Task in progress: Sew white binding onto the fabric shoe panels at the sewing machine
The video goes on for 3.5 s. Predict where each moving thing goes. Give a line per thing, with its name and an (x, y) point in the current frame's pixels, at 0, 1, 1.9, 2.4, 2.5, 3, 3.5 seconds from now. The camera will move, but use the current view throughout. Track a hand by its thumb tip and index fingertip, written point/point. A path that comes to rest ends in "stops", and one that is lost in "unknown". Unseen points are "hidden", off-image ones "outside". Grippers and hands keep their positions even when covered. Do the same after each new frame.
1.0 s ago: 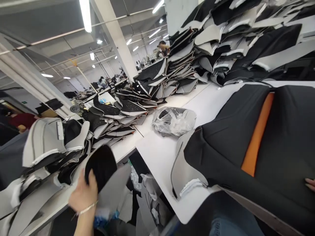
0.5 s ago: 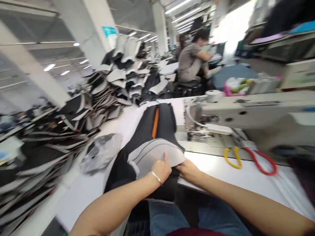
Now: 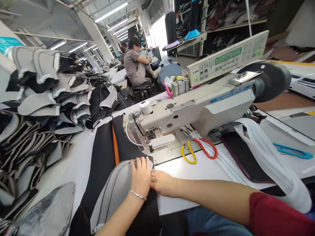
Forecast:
grey curved fabric panel: (117, 190) (126, 183) (126, 178) (127, 174) (127, 174) (128, 174) (129, 171)
black fabric cover with orange stripe: (106, 161) (111, 160) (111, 157) (111, 154) (111, 154) (111, 154) (112, 151)
left hand: (146, 170)/(148, 159) (147, 166)/(152, 159) (148, 156)/(152, 153) (148, 153)/(151, 151) (148, 154)/(151, 152) (151, 155)/(153, 151) (151, 162)/(152, 160)

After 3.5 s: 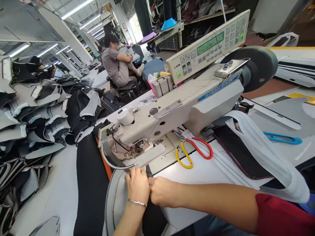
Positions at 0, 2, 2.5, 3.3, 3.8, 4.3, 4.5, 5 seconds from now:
grey curved fabric panel: (118, 197) (127, 182) (130, 174) (126, 189) (124, 201) (124, 200) (127, 202) (125, 199)
black fabric cover with orange stripe: (94, 177) (92, 173) (91, 159) (92, 179) (92, 187) (92, 187) (96, 183) (97, 180)
white binding strip: hidden (302, 70) hidden hidden (166, 193) (147, 191) (141, 190) (150, 184)
left hand: (143, 177)/(145, 174) (147, 186)/(147, 180) (147, 181)/(147, 177) (148, 184)/(147, 177) (147, 187)/(148, 179) (137, 187)/(142, 175) (137, 180)/(140, 169) (143, 175)/(147, 166)
right hand: (155, 198)/(158, 201) (304, 111)/(290, 116) unknown

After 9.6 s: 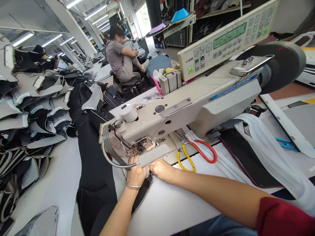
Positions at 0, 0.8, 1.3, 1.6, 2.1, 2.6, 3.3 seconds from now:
grey curved fabric panel: (122, 177) (122, 181) (124, 182) (121, 174) (119, 169) (115, 161) (114, 155)
black fabric cover with orange stripe: (96, 167) (95, 168) (94, 168) (93, 159) (93, 154) (94, 154) (93, 152)
left hand: (141, 161)/(145, 161) (149, 175)/(148, 168) (147, 171)/(152, 168) (142, 165)/(147, 166) (141, 165)/(146, 166) (139, 163)/(145, 162) (139, 160)/(143, 160)
right hand: (150, 168)/(151, 172) (152, 174)/(155, 176) (152, 186)/(149, 180) (148, 175)/(145, 171) (151, 180)/(145, 173) (149, 174)/(143, 168) (148, 175)/(142, 168)

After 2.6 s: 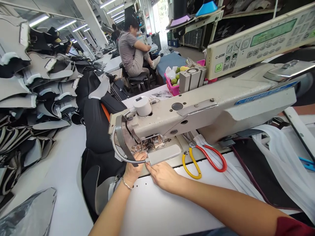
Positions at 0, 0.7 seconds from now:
grey curved fabric panel: (118, 154) (118, 147)

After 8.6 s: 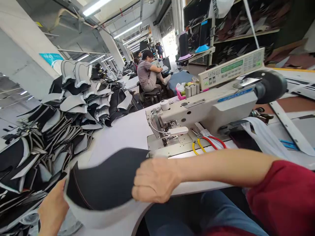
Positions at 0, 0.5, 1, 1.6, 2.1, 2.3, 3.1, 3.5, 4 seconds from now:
black fabric panel with grey backing: (106, 184) (153, 190) (163, 185) (171, 181) (174, 181) (174, 181) (177, 173) (172, 166) (173, 162)
small grey fabric tab: hidden (146, 154) (157, 152) (162, 145) (163, 144) (163, 144) hidden hidden hidden
left hand: (76, 182)/(73, 183) (147, 162)/(149, 160) (155, 160)/(159, 157) (162, 153)/(166, 150) (163, 151)/(167, 149) (164, 151)/(167, 149) (166, 150)/(168, 152) (166, 147)/(169, 147) (163, 148)/(169, 149)
right hand: (139, 195)/(137, 188) (163, 181)/(160, 185) (168, 180)/(161, 185) (173, 179)/(166, 182) (174, 177)/(167, 179) (176, 177)/(168, 179) (174, 161)/(170, 165) (172, 150)/(168, 154) (180, 151)/(180, 157)

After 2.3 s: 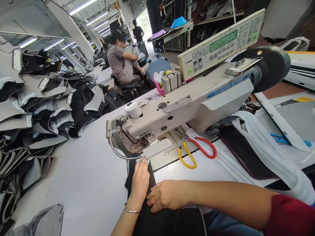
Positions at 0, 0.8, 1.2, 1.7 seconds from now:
black fabric panel with grey backing: (160, 216) (163, 201) (156, 192) (157, 188)
left hand: (144, 169)/(149, 164) (147, 167)/(151, 167) (146, 162)/(151, 160) (143, 165)/(151, 163)
right hand: (162, 208)/(152, 213) (158, 182)/(154, 190) (153, 169)/(149, 175) (163, 174)/(164, 180)

